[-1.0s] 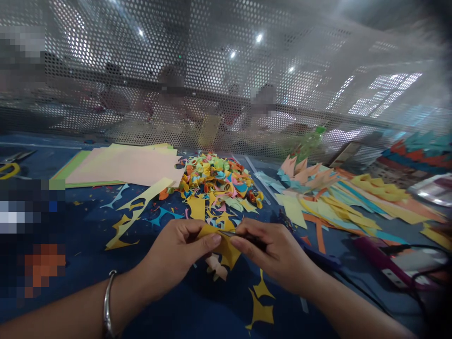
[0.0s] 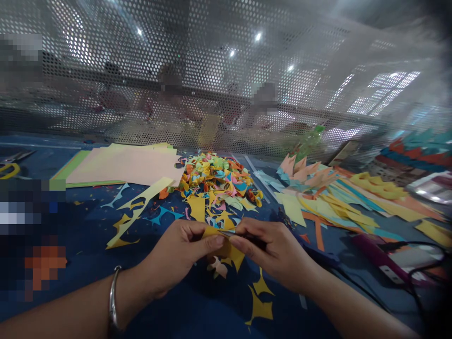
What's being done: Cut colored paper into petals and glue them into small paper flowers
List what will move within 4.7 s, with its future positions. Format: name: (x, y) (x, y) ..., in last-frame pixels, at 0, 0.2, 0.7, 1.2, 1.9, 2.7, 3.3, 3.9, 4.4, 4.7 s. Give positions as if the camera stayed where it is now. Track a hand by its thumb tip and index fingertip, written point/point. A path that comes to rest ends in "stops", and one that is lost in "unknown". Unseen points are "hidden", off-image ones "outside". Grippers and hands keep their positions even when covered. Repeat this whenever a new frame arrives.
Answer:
yellow paper piece: (227, 248) (229, 252) (232, 254) (232, 255) (233, 259) (220, 245) (171, 216) stops
small dark snips: (242, 236) (242, 236) (243, 238) (243, 238) (245, 241) (254, 225) (254, 224) (254, 224) (256, 221) (258, 223)
left hand: (230, 239)/(229, 253) (231, 240)/(230, 254) (229, 241)/(225, 265) (231, 242)/(229, 262) (235, 249)/(229, 270) (219, 222)/(220, 231) (178, 201)/(180, 174) (218, 232)/(219, 234) (226, 219)/(223, 228) (234, 232)/(229, 240)
right hand: (233, 238)/(243, 251) (231, 239)/(241, 253) (231, 239)/(242, 252) (232, 241)/(243, 253) (232, 244)/(243, 257) (238, 227)/(248, 236) (236, 226)/(248, 228) (240, 226)/(252, 230) (242, 220)/(249, 227) (241, 220)/(243, 228)

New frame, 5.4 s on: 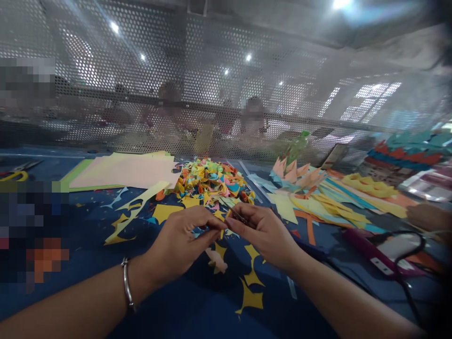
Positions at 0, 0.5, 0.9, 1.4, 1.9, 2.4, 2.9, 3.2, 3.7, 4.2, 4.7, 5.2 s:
small dark snips: (242, 218) (240, 221) (239, 223) (237, 224) (237, 226) (237, 225) (238, 225) (238, 226) stops
thin yellow paper strip: (221, 223) (221, 221) (219, 223) (218, 224) (217, 228) (218, 228) (219, 231) (218, 229) (218, 231) (219, 232) (219, 230) (210, 220)
left hand: (221, 229)/(229, 235) (226, 231)/(220, 231) (226, 237)/(212, 224) (223, 235)/(210, 226) (224, 238)/(213, 228) (226, 237)/(214, 228) (224, 236)/(212, 229) (223, 235)/(211, 228) (219, 239)/(211, 230) (225, 241)/(215, 234) (227, 238)/(216, 232) (212, 216)/(200, 210)
right hand: (225, 219)/(230, 229) (224, 225)/(228, 230) (223, 227)/(225, 233) (220, 228)/(221, 234) (219, 230)/(223, 236) (220, 229)/(222, 236) (221, 227)/(221, 232) (220, 227)/(222, 232) (220, 229)/(223, 235) (222, 228)/(225, 233) (221, 230)/(222, 234) (226, 230)/(227, 231)

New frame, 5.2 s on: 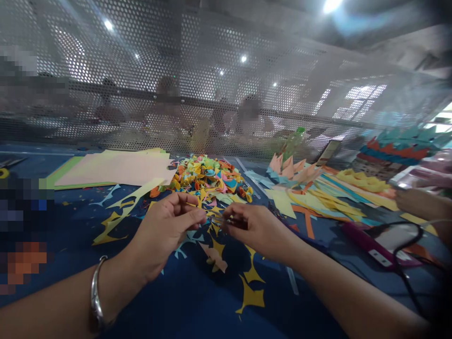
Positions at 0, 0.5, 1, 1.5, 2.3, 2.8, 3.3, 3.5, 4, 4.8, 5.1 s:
small dark snips: (233, 223) (227, 232) (225, 231) (232, 236) stops
thin yellow paper strip: (207, 215) (200, 210) (202, 213) (200, 210) (207, 216) (207, 216) (206, 217) (206, 217) (206, 217) (210, 224) (215, 232)
thin blue pen refill: hidden hidden hidden hidden hidden hidden hidden hidden (273, 181) (234, 203) (236, 205)
left hand: (209, 210)/(196, 205) (203, 203)/(193, 202) (204, 207)/(195, 207) (202, 202)/(192, 201) (212, 215)/(205, 214) (214, 217)/(206, 214) (212, 219)/(206, 214) (211, 220)/(205, 216) (214, 221)/(206, 215) (222, 226)/(213, 221) (206, 205)/(211, 225)
right hand: (223, 226)/(225, 227) (227, 240)/(228, 233) (233, 221)/(233, 223) (249, 214)/(250, 218) (246, 222)/(242, 222) (247, 226)/(239, 221) (251, 222)/(243, 217) (250, 221)/(244, 217) (257, 192)/(261, 192) (238, 197)/(240, 199) (241, 199)/(243, 201)

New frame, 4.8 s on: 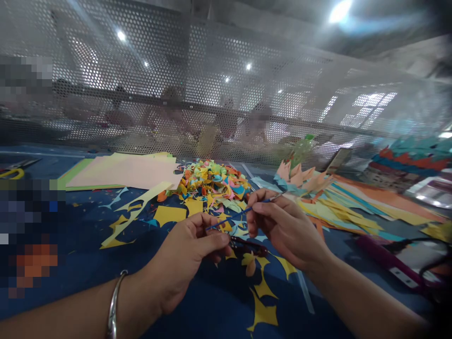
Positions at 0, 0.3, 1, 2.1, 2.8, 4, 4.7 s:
thin yellow paper strip: (222, 232) (227, 241) (232, 246) (226, 240) (227, 235) (227, 235) (229, 231)
thin blue pen refill: (246, 211) (249, 214) (257, 212) (262, 216) (267, 216) (268, 221) (269, 219)
left hand: (234, 235)/(225, 229) (217, 212)/(223, 233) (232, 222)/(229, 245) (232, 230)/(226, 234) (231, 216)/(231, 204) (232, 241)/(223, 232) (230, 231)/(227, 228)
right hand: (251, 205)/(252, 207) (254, 208)/(256, 210) (257, 208)/(259, 209) (246, 217)/(251, 230) (250, 217)/(254, 228) (242, 229)/(246, 231) (246, 224)/(251, 227)

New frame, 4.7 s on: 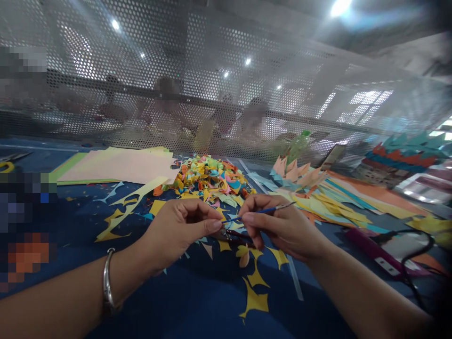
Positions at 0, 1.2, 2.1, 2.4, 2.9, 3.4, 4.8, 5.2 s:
thin yellow paper strip: (223, 223) (212, 215) (217, 223) (217, 229) (218, 228) (221, 231) (250, 192) (237, 207)
thin blue pen refill: (262, 212) (277, 194) hidden hidden hidden hidden hidden hidden
peach paper flower: (243, 255) (243, 255) (243, 255) (243, 255) (243, 255) (243, 255) (262, 250) (223, 221)
left hand: (224, 223)/(221, 221) (214, 211)/(211, 215) (220, 228)/(215, 213) (220, 234)/(216, 219) (223, 234)/(217, 220) (226, 234)/(218, 214) (255, 248)/(258, 256) (224, 227)/(210, 224)
right hand: (240, 217)/(244, 220) (257, 203)/(270, 213) (225, 225)/(222, 229) (225, 232)/(218, 234) (225, 233)/(219, 233) (225, 232)/(225, 235) (252, 195)/(251, 195) (239, 210)/(239, 210)

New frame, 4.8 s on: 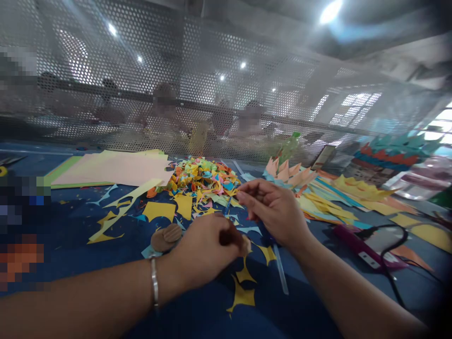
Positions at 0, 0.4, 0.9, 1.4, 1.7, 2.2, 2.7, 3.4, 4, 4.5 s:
thin yellow paper strip: (237, 192) (224, 206) (218, 212) (217, 211) (217, 212) (216, 212) (214, 214) (214, 216) (211, 216) (210, 216)
peach paper flower: (245, 246) (208, 219) (206, 215) (210, 216) (210, 216) (209, 215) (209, 214) stops
left hand: (241, 246)/(244, 252) (211, 226)/(199, 223) (209, 221)/(199, 217) (215, 224)/(200, 223) (215, 221)/(201, 221) (216, 221)/(201, 221) (212, 221)/(199, 221) (208, 222)/(201, 225) (209, 221)/(201, 224) (204, 220)/(200, 224)
right hand: (238, 195)/(239, 195) (226, 209)/(226, 209) (222, 216)/(222, 215) (223, 216)/(224, 215) (223, 216)/(223, 216) (221, 217)/(221, 216) (217, 221)/(216, 215) (219, 219)/(218, 221) (220, 223)/(216, 221) (215, 222)/(214, 223)

